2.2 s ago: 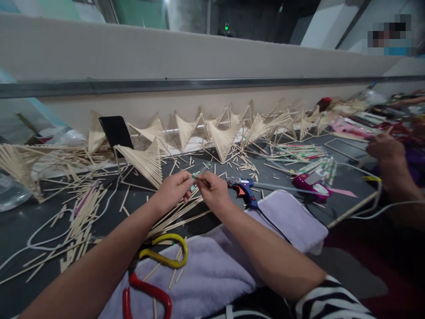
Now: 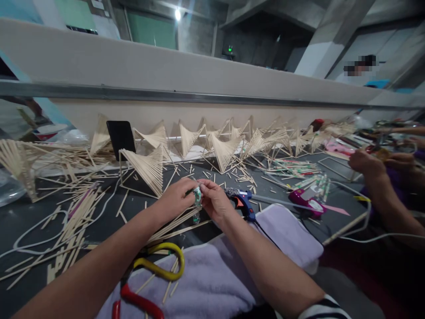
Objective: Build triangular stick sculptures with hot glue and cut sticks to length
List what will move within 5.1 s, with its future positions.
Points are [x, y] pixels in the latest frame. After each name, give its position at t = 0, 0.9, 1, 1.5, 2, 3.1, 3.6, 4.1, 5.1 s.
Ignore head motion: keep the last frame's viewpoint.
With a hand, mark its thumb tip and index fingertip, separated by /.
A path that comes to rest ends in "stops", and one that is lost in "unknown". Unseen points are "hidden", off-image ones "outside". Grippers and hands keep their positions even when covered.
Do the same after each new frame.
green and clear plastic wrapper: [197, 200] [188, 199] [190, 201] [184, 203] [189, 202] [191, 195] [197, 195] [197, 194] [200, 189]
left hand: [195, 193]/[200, 196] [189, 193]/[193, 195] [189, 195]/[193, 195] [183, 199]/[186, 198] [189, 194]/[194, 182] [190, 193]/[193, 185] [193, 194]/[198, 190] [193, 194]/[197, 194] [192, 189]/[194, 186]
right hand: [201, 186]/[199, 182] [193, 193]/[191, 186] [192, 195]/[191, 188] [186, 197]/[185, 190] [193, 194]/[192, 190] [196, 193]/[197, 193] [197, 193]/[200, 194] [200, 192]/[204, 184] [199, 192]/[199, 189]

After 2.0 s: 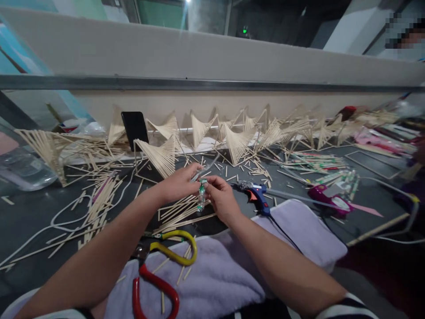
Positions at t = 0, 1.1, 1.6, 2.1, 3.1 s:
green and clear plastic wrapper: [202, 192] [203, 186] [209, 186] [209, 185] [214, 180]
left hand: [202, 184]/[206, 173] [203, 183]/[205, 176] [206, 185]/[210, 181] [206, 184]/[210, 185] [206, 179]/[207, 176]
right hand: [205, 184]/[205, 181] [208, 184]/[209, 184] [209, 183]/[212, 185] [212, 183]/[217, 175] [212, 182]/[212, 179]

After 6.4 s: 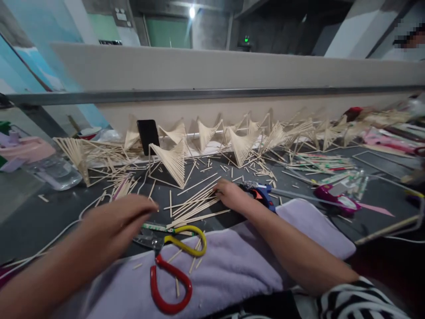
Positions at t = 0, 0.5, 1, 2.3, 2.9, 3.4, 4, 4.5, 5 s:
thin wooden stick: hidden hidden hidden [213, 190] [211, 193] [211, 192] [210, 194] [208, 197] [201, 197]
left hand: [163, 220]/[170, 214] [190, 185]/[193, 188] [134, 135]/[134, 131] [179, 175]/[175, 184] [178, 166]/[177, 166] stops
right hand: [218, 193]/[212, 193] [216, 196]/[210, 195] [213, 202]/[207, 204] [218, 181]/[211, 191] [215, 184]/[210, 194] [215, 184]/[211, 194] [213, 185]/[210, 194] [209, 192]/[204, 195] [212, 189]/[209, 186]

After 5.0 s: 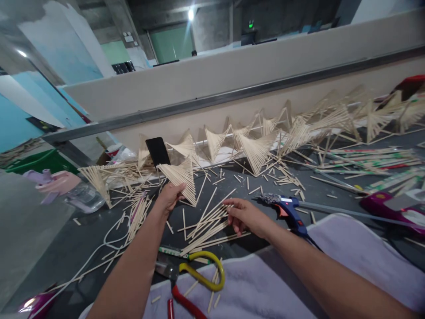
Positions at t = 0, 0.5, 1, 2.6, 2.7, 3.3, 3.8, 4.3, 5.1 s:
triangular stick sculpture: [181, 178] [180, 170] [173, 164] [179, 165] [178, 165] stops
blue hot glue gun: [287, 211] [287, 211] [287, 211] hidden hidden [226, 228] [226, 231] [225, 231] [227, 237]
left hand: [187, 185]/[188, 184] [180, 180]/[180, 178] [174, 179]/[174, 177] [178, 197]/[181, 193] [179, 198]/[183, 193] [181, 198]/[185, 196] [178, 197]/[183, 193] stops
right hand: [226, 209]/[223, 204] [231, 204]/[225, 197] [236, 258]/[228, 253] unknown

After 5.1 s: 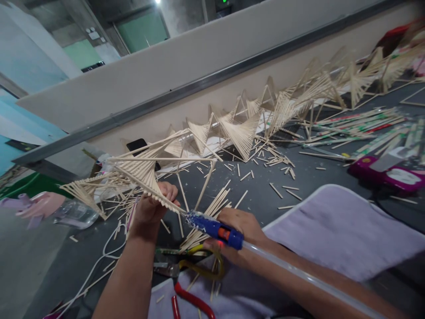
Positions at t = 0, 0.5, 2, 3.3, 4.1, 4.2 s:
triangular stick sculpture: [143, 173] [142, 171] [172, 172] [165, 174] [146, 173] [146, 173]
blue hot glue gun: [216, 230] [218, 230] [226, 227] [222, 231] [218, 232] [217, 233]
left hand: [159, 201]/[164, 195] [156, 200]/[161, 194] [182, 202]/[184, 204] [172, 203]/[178, 201] [159, 202]/[164, 199] [160, 202]/[165, 199]
right hand: [205, 245]/[221, 236] [208, 245]/[222, 238] [213, 236]/[227, 234] [209, 240]/[222, 237] [209, 245]/[221, 242] [208, 246]/[222, 242]

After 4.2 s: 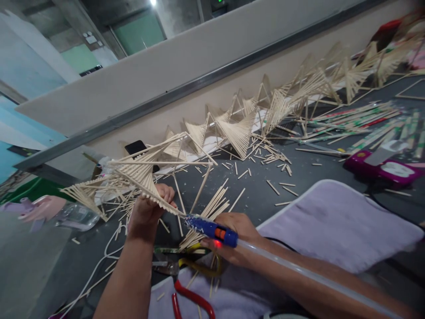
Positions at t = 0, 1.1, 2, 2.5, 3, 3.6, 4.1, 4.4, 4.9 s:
triangular stick sculpture: [143, 174] [136, 175] [153, 177] [176, 177] [179, 176] [182, 177] [181, 178] [185, 181] [184, 184]
blue hot glue gun: [214, 230] [228, 205] [239, 203] stops
left hand: [157, 201]/[163, 198] [151, 190]/[152, 186] [163, 192]/[167, 186] [181, 195]/[189, 188] [185, 194]/[191, 187] [187, 196]/[193, 189] [186, 191]/[191, 186] [190, 194]/[194, 189] [189, 195]/[194, 188]
right hand: [205, 243]/[219, 239] [217, 211]/[219, 222] [235, 189]/[242, 194] [191, 203]/[193, 193] [193, 206]/[194, 194] [196, 211]/[196, 193] [196, 210]/[196, 192] [199, 212]/[199, 197] unknown

